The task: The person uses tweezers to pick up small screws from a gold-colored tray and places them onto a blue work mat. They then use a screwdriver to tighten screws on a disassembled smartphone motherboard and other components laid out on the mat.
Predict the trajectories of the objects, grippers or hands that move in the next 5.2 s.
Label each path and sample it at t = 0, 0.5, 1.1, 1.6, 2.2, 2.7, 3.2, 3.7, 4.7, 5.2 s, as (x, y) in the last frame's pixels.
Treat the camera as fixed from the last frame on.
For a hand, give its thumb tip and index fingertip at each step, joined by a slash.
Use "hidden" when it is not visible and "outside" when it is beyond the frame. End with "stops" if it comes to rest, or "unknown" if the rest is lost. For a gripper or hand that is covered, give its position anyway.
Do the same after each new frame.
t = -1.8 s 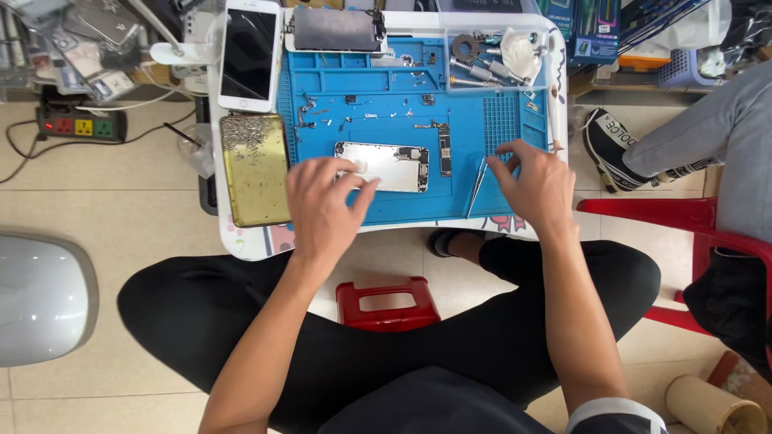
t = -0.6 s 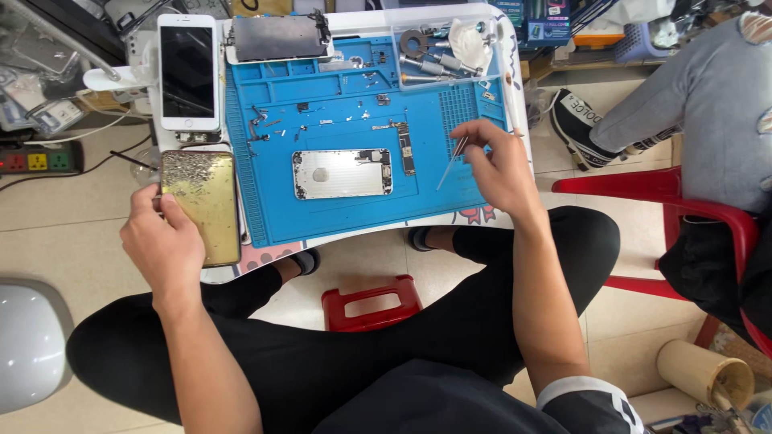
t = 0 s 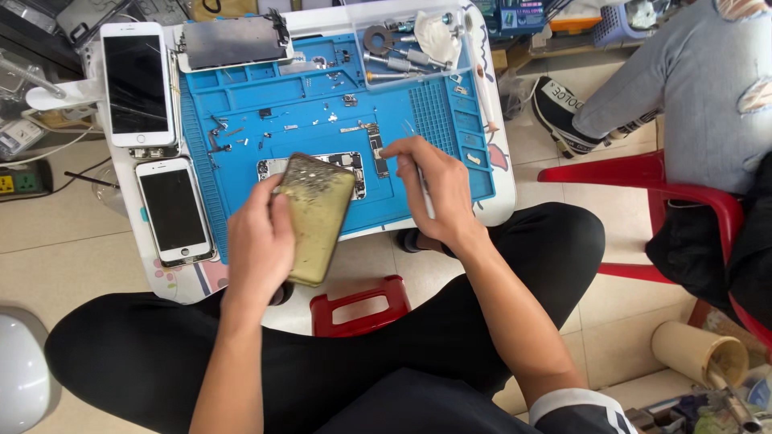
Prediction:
gold metal tray of screws: (311, 218) (362, 193) (320, 216) (337, 177) (338, 172) stops
curved metal tweezers: (423, 189) (426, 160) (443, 177) (464, 138) (482, 116) (465, 104) (464, 105) (511, 96) (491, 97) (500, 100)
left hand: (284, 198)/(288, 178) (354, 176)/(348, 149) (312, 190)/(306, 167) (338, 159)/(323, 136) (332, 149)/(326, 132) (321, 154)/(324, 132) (325, 159)/(324, 131) (313, 146)/(326, 130) (300, 152)/(312, 136) (313, 144)/(329, 129)
right hand: (408, 157)/(382, 155) (404, 134)/(396, 126) (411, 130)/(408, 133) (425, 117)/(410, 112) (472, 106)/(467, 97) (443, 96)/(439, 99) (440, 98)/(440, 93) (493, 87)/(494, 78) (469, 83)/(472, 76) (481, 89)/(479, 85)

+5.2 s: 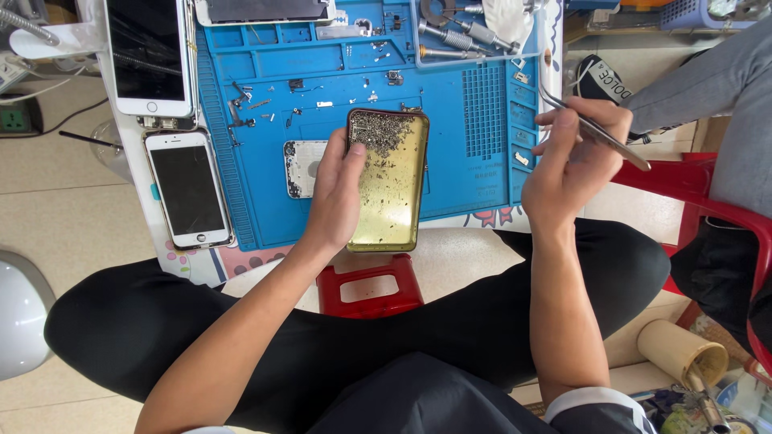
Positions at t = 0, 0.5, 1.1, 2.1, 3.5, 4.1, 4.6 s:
gold metal tray of screws: (385, 180) (386, 194) (381, 202) (377, 201) (384, 208) (384, 208) (387, 200)
curved metal tweezers: (595, 130) (642, 140) (643, 138) (431, 175) (431, 183) (440, 184) (438, 178)
left hand: (359, 147)/(374, 125) (385, 144)/(394, 156) (370, 152)/(380, 178) (353, 157)/(357, 139) (352, 164)/(367, 148) (355, 163)/(377, 142) (346, 164)/(365, 139)
right hand: (572, 113)/(569, 105) (617, 118)/(611, 109) (623, 107)/(621, 98) (397, 164)/(384, 160) (399, 165)/(389, 161) (406, 167)/(396, 165) (418, 163)/(406, 156)

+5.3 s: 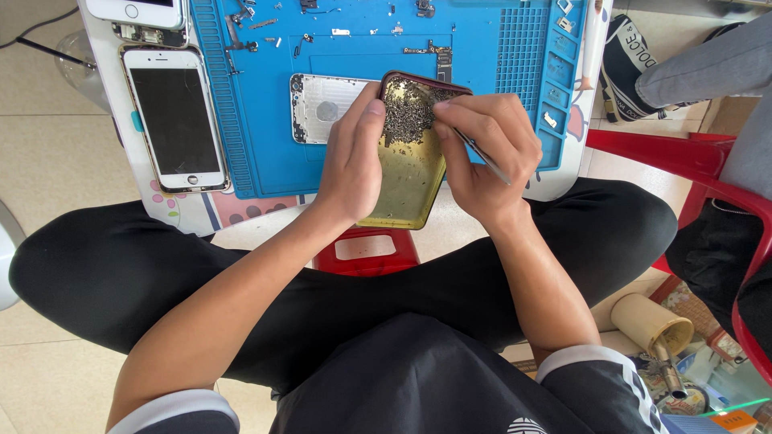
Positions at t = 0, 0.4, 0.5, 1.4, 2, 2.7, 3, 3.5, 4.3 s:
gold metal tray of screws: (408, 151) (406, 149) (406, 148) (403, 142) (402, 138) (402, 136) (401, 136) (401, 139) (396, 147)
curved metal tweezers: (473, 146) (475, 135) (473, 139) (485, 139) (475, 138) (474, 143) (472, 145) (501, 133) (512, 129)
left hand: (377, 102)/(409, 78) (401, 102)/(416, 94) (404, 104)/(413, 84) (403, 99)/(406, 75) (404, 102)/(402, 73) (379, 92)/(400, 70) (382, 99)/(401, 76) (383, 106)/(402, 82) (382, 99)/(364, 65)
right hand: (444, 115)/(437, 112) (457, 123)/(453, 115) (450, 125)/(447, 117) (460, 120)/(454, 118) (451, 121)/(447, 119) (450, 128)/(445, 128) (447, 131)/(442, 133) (476, 116)/(466, 109) (485, 112)/(483, 105)

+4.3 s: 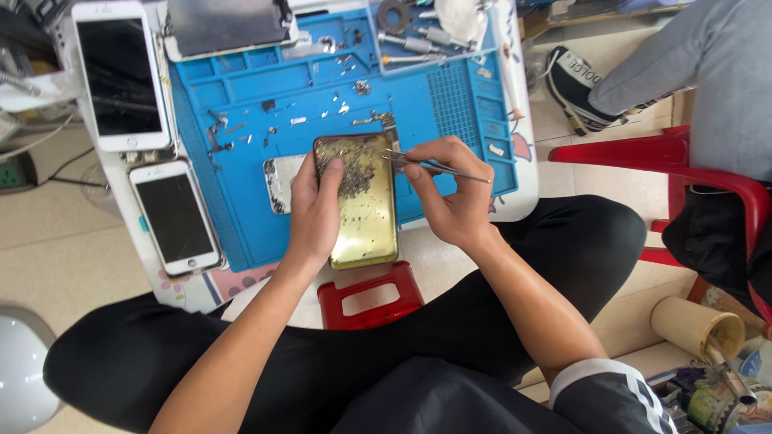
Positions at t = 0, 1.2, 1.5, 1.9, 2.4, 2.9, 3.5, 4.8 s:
curved metal tweezers: (437, 168) (430, 155) (437, 153) (438, 152) (466, 141) (448, 131) (438, 139) (432, 143)
left hand: (334, 165)/(320, 141) (319, 167)/(316, 150) (316, 168)/(316, 152) (320, 168)/(324, 152) (324, 168)/(327, 152) (334, 171)/(316, 152) (334, 166)/(322, 142) (343, 164)/(339, 142)
right hand: (412, 159)/(408, 154) (416, 151)/(409, 149) (419, 151)/(413, 147) (422, 147)/(414, 143) (433, 131)/(434, 127) (426, 128)/(424, 126) (423, 135)/(411, 126) (413, 141)/(403, 132)

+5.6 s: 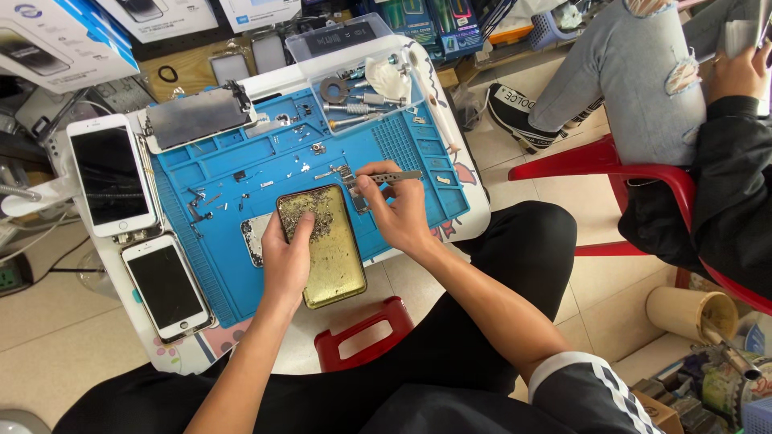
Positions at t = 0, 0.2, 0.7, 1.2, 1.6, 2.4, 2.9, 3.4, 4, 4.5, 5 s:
gold metal tray of screws: (322, 246) (323, 248) (327, 248) (330, 251) (329, 248) (329, 250) (328, 252) (334, 256) (331, 255) (336, 253) (328, 252)
curved metal tweezers: (384, 177) (380, 180) (379, 188) (360, 209) (362, 202) (397, 183) (357, 213) (345, 219) (353, 222) (396, 177) (402, 177)
left hand: (310, 213)/(299, 195) (308, 223)/(295, 205) (312, 220)/(306, 205) (323, 220)/(323, 208) (318, 217)/(320, 202) (315, 217)/(318, 205) (320, 221)/(323, 205) (331, 224)/(331, 211) (327, 222)/(331, 213) (307, 218)/(308, 212) (314, 225)/(313, 210)
right hand: (366, 178)/(358, 177) (359, 177)/(355, 169) (361, 185)/(355, 186) (332, 205)/(330, 204) (340, 200)/(338, 200) (365, 179)/(366, 178) (334, 212)/(329, 209) (328, 213)/(317, 214) (330, 214)/(318, 216) (380, 168)/(369, 171) (381, 172)/(378, 172)

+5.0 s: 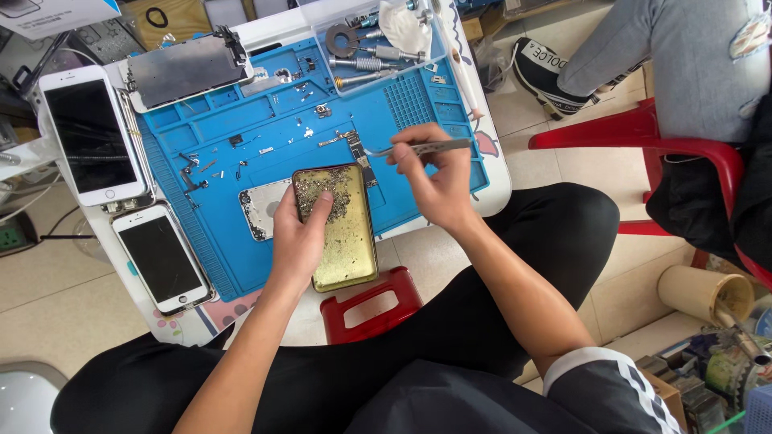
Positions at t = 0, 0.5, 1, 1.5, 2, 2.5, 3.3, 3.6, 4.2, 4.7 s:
curved metal tweezers: (420, 148) (393, 165) (382, 170) (503, 110) (429, 139) (453, 118) (366, 189) stops
left hand: (319, 197)/(319, 180) (335, 201)/(322, 179) (335, 198)/(320, 176) (313, 183)/(314, 170) (308, 184)/(323, 178) (316, 188)/(318, 170) (313, 196)/(319, 179) (312, 198)/(320, 186) (310, 196)/(319, 189) (301, 195)/(312, 186)
right hand: (396, 142)/(392, 142) (371, 162)/(366, 160) (359, 165)/(354, 166) (487, 94)/(476, 85) (404, 130)/(399, 127) (436, 104)/(420, 95) (335, 182)/(332, 180) stops

